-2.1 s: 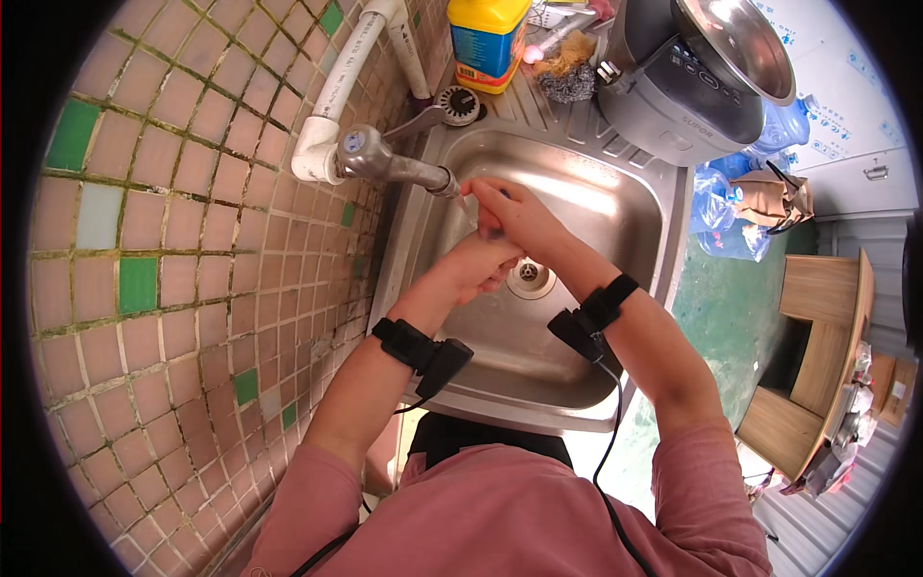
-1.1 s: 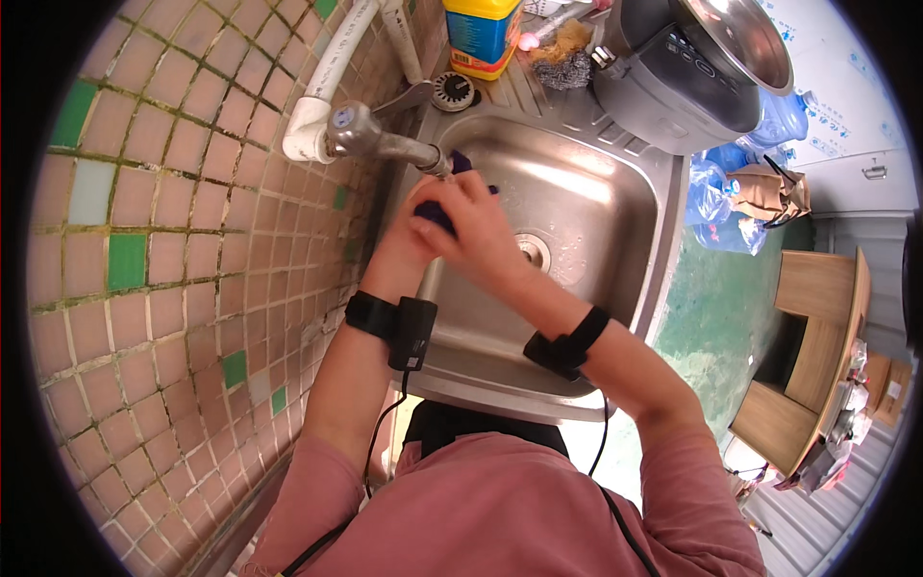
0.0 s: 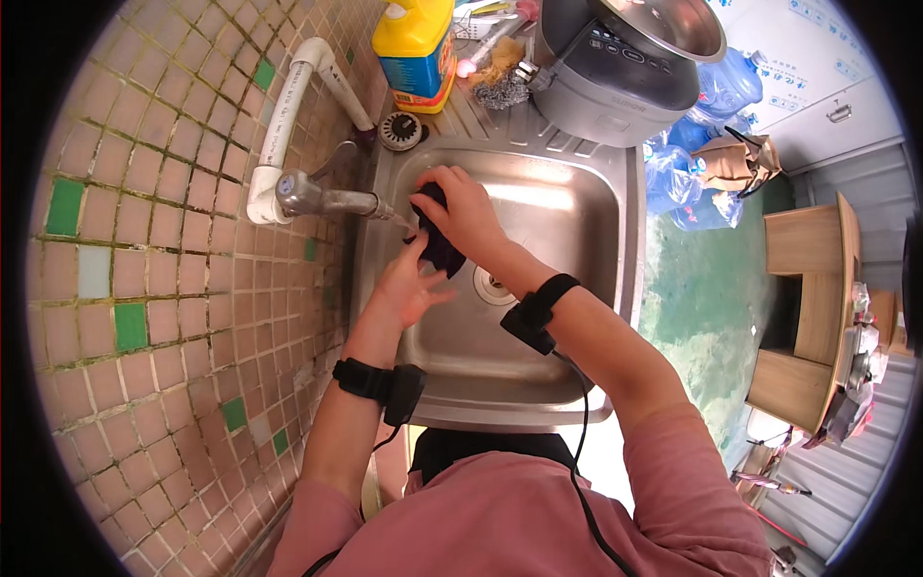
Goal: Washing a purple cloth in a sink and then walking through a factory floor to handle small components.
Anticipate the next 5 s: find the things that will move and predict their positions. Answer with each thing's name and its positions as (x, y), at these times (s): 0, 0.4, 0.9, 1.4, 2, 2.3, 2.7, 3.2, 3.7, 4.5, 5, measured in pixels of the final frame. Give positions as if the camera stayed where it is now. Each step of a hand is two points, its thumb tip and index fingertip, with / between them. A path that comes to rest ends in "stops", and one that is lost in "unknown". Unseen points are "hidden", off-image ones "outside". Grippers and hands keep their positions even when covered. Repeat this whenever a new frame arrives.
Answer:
purple cloth: (437, 234) (430, 226) (397, 275) (431, 243) (447, 254) (456, 264) (441, 227) (398, 248) (404, 247) (414, 245) (420, 231)
left hand: (416, 228)/(435, 230) (395, 221)/(411, 217) (392, 229)/(422, 230) (412, 219)/(448, 213) (480, 271)/(479, 276) (494, 267)/(482, 281) (469, 241)/(461, 231) (396, 213)/(415, 211) (395, 226)/(415, 220) (396, 223)/(426, 215) (412, 198)/(443, 191)
right hand: (422, 200)/(429, 185) (446, 195)/(452, 182) (378, 280)/(393, 260) (413, 220)/(423, 213) (419, 238)/(401, 239) (424, 226)/(411, 236) (433, 190)/(432, 189) (381, 239)/(390, 225) (385, 236)/(391, 209) (401, 215)/(414, 213) (416, 182)/(430, 167)

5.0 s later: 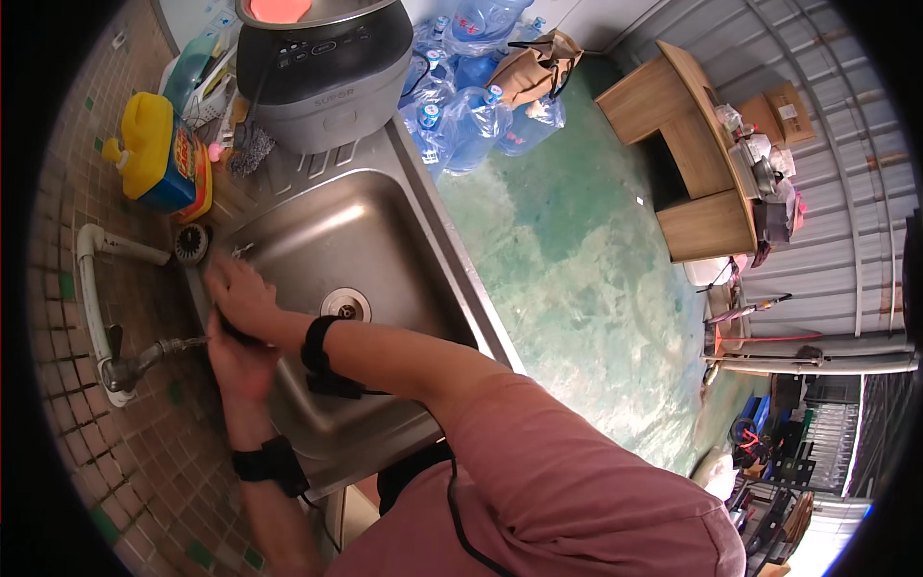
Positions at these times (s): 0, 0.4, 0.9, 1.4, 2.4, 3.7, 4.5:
purple cloth: (238, 329) (247, 332) (258, 335) (251, 329) (238, 316) (274, 333) (253, 303)
left hand: (213, 307)/(236, 282) (211, 318)/(232, 293) (229, 301)/(254, 292) (221, 314)/(242, 299) (229, 327)/(225, 311) (314, 331)/(313, 344) (228, 291)/(252, 289)
right hand: (208, 293)/(216, 269) (211, 318)/(213, 296) (267, 354)/(239, 333) (223, 337)/(225, 331) (248, 276)/(269, 283) (246, 332)/(251, 342) (204, 254)/(204, 243)

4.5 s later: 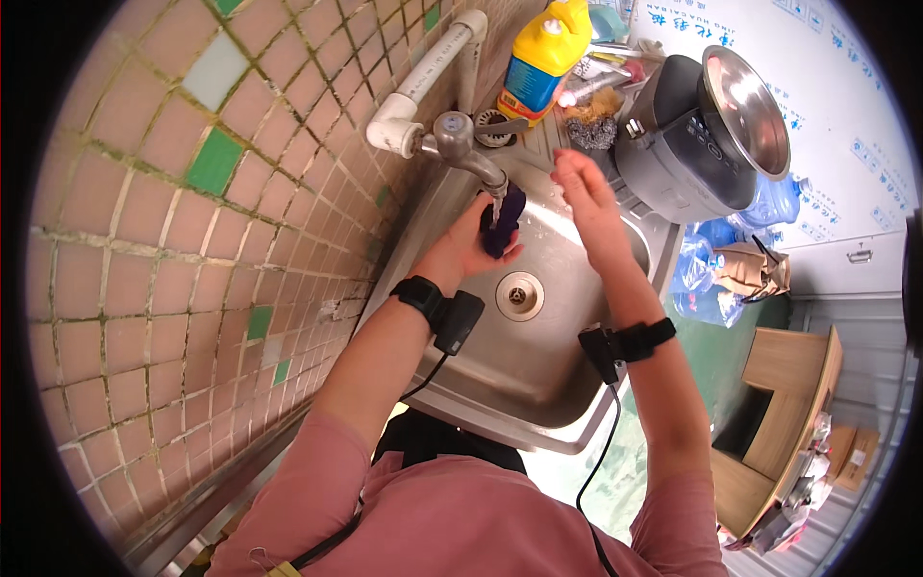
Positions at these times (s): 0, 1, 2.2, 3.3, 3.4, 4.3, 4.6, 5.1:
purple cloth: (503, 221) (554, 316) (511, 273) (589, 335) (594, 335) (532, 287) (601, 328) (462, 498)
left hand: (498, 192)/(512, 212) (565, 312)/(571, 320) (513, 303)/(514, 273) (583, 348)/(579, 349) (586, 356)/(579, 356) (481, 326)/(490, 294) (488, 382)/(492, 335) (443, 533)/(431, 511)
right hand: (556, 166)/(550, 156) (564, 274)/(534, 253) (495, 286)/(504, 262) (599, 336)/(573, 305) (601, 338)/(570, 307) (570, 269)/(554, 270) (544, 378)/(536, 357) (460, 487)/(454, 455)

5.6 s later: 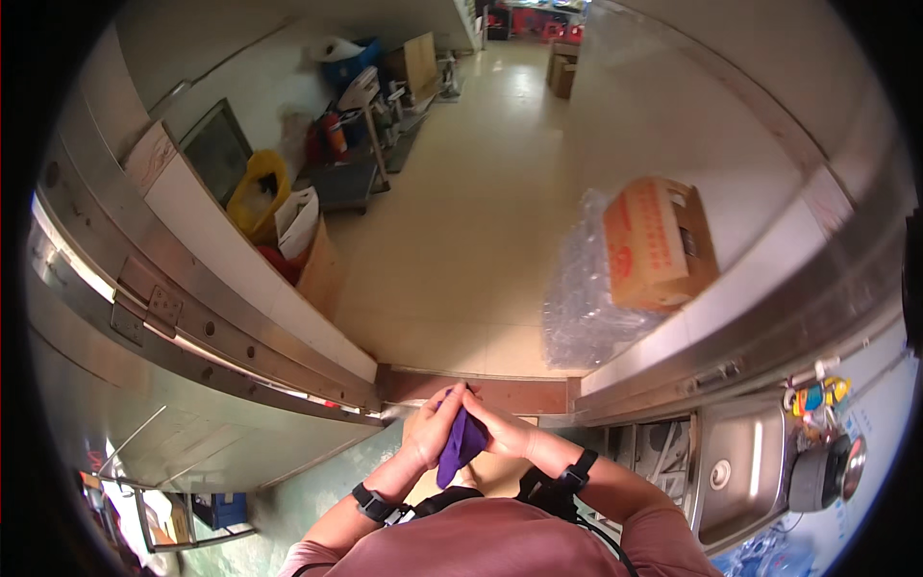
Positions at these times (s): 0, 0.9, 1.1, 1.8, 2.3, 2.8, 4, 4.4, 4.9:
purple cloth: (460, 443) (535, 212) (538, 172) (541, 111) (504, 43) (506, 27) (518, 14) (542, 10) (541, 11)
left hand: (460, 388)/(475, 389) (361, 300)/(355, 308) (350, 288)/(350, 298) (448, 66)/(440, 48) (503, 54)/(507, 51) (512, 35)/(512, 37) (514, 16)/(515, 17) (541, 8)/(543, 8) (542, 10)/(542, 11)
right hand: (469, 392)/(441, 399) (533, 209)/(534, 215) (516, 197)/(508, 199) (540, 99)/(548, 107) (499, 40)/(494, 32) (507, 24)/(502, 17) (521, 15)/(519, 13) (547, 10)/(543, 12) (557, 14)/(557, 17)

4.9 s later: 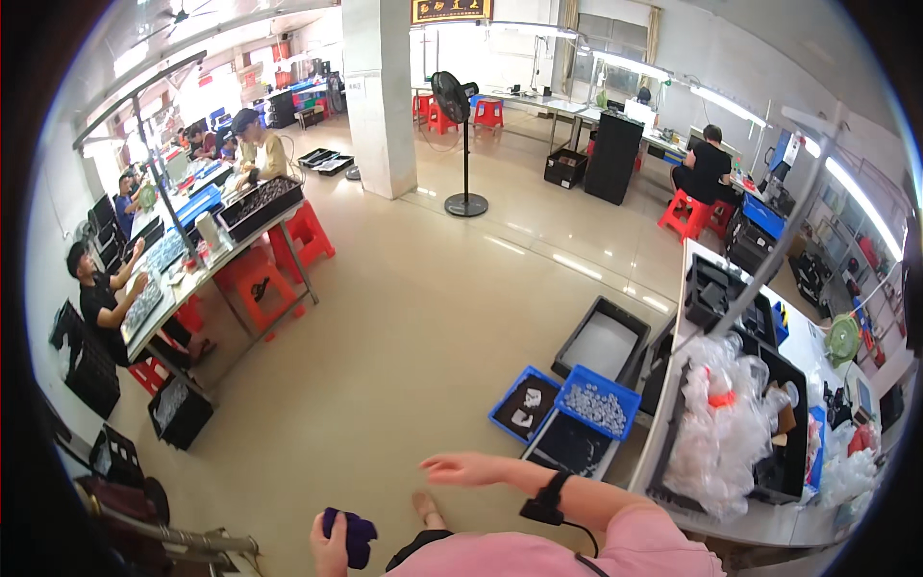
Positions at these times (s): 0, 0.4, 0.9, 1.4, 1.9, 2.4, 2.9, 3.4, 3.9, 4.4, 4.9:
purple cloth: (350, 537) (380, 319) (461, 208) (582, 173) (591, 157) (625, 160) (650, 163) (638, 128) (636, 135) (671, 164) (708, 190)
left hand: (341, 517)/(341, 517) (382, 307)/(379, 304) (457, 208)/(461, 207) (566, 161)/(572, 170) (580, 148)/(594, 152) (610, 109)/(622, 111) (619, 110)/(625, 112) (644, 120)/(644, 115) (632, 136)/(632, 136) (669, 155)/(669, 158) (707, 179)/(709, 184)
right hand: (434, 479)/(424, 469) (511, 322)/(492, 331) (473, 196)/(464, 207) (586, 173)/(586, 168) (600, 165)/(595, 159) (672, 227)/(674, 234) (653, 162)/(651, 166) (640, 124)/(637, 127) (640, 132)/(639, 135) (677, 170)/(675, 175) (712, 199)/(710, 204)

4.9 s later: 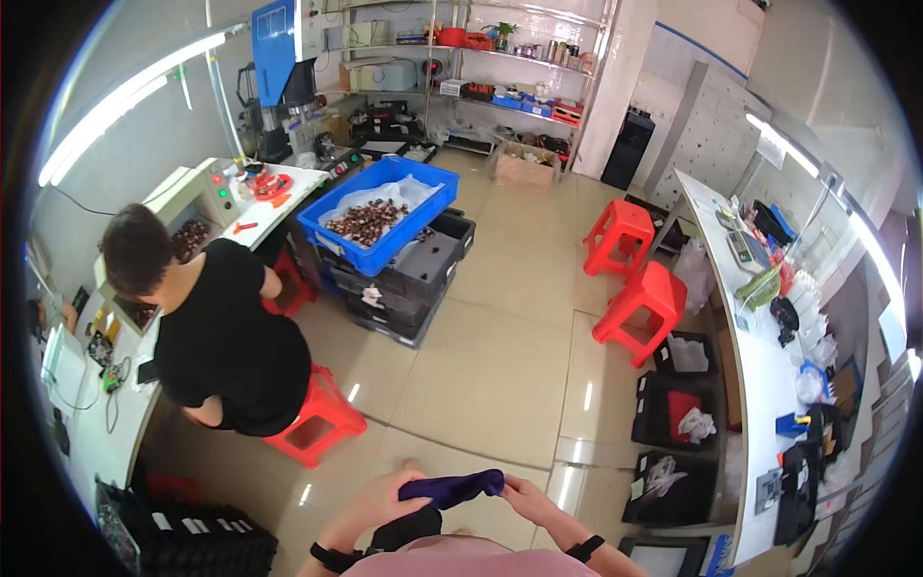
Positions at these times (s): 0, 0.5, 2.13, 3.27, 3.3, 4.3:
purple cloth: (451, 489) (581, 337) (481, 98) (460, 65) (460, 63) (449, 65)
left hand: (429, 503)/(430, 485) (473, 329)/(480, 316) (474, 97)/(476, 90) (470, 68)/(462, 65) (469, 66)/(462, 63) (449, 66)/(451, 62)
right hand: (493, 487)/(487, 483) (587, 338)/(582, 338) (541, 163)/(541, 169) (475, 43)/(474, 43) (473, 44)/(472, 44) (482, 34)/(480, 35)

